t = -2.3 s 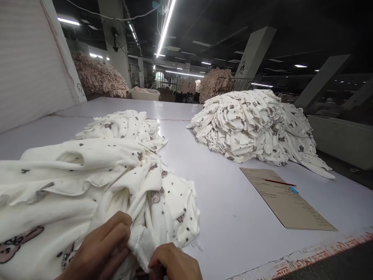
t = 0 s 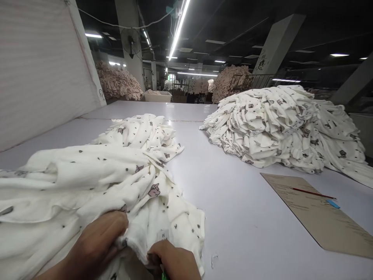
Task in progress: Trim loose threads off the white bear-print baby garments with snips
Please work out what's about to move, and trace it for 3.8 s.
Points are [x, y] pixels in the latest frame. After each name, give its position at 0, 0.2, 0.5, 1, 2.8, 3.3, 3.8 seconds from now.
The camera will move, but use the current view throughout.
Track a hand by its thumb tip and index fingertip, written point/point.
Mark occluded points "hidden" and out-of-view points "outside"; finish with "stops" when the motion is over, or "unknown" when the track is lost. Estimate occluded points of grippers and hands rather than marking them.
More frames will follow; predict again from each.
stack of white bear-print garments: [99, 202] [98, 203] [106, 197] [116, 198] [117, 201] [119, 200] [112, 199]
green thread snips: [163, 273] [163, 269] [162, 261] hidden hidden [193, 258] [177, 279]
left hand: [123, 232]/[123, 238] [115, 223]/[116, 237] [113, 220]/[126, 215] [129, 269]/[152, 246] unknown

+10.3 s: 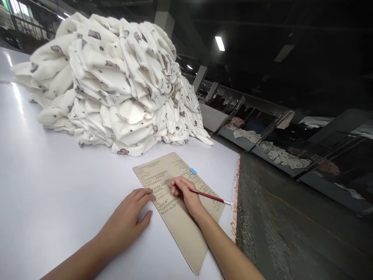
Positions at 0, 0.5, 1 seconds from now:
red pencil: [204, 194] [198, 186] [197, 186]
right hand: [176, 175]/[172, 185] [168, 182]/[172, 198] [167, 184]/[172, 200]

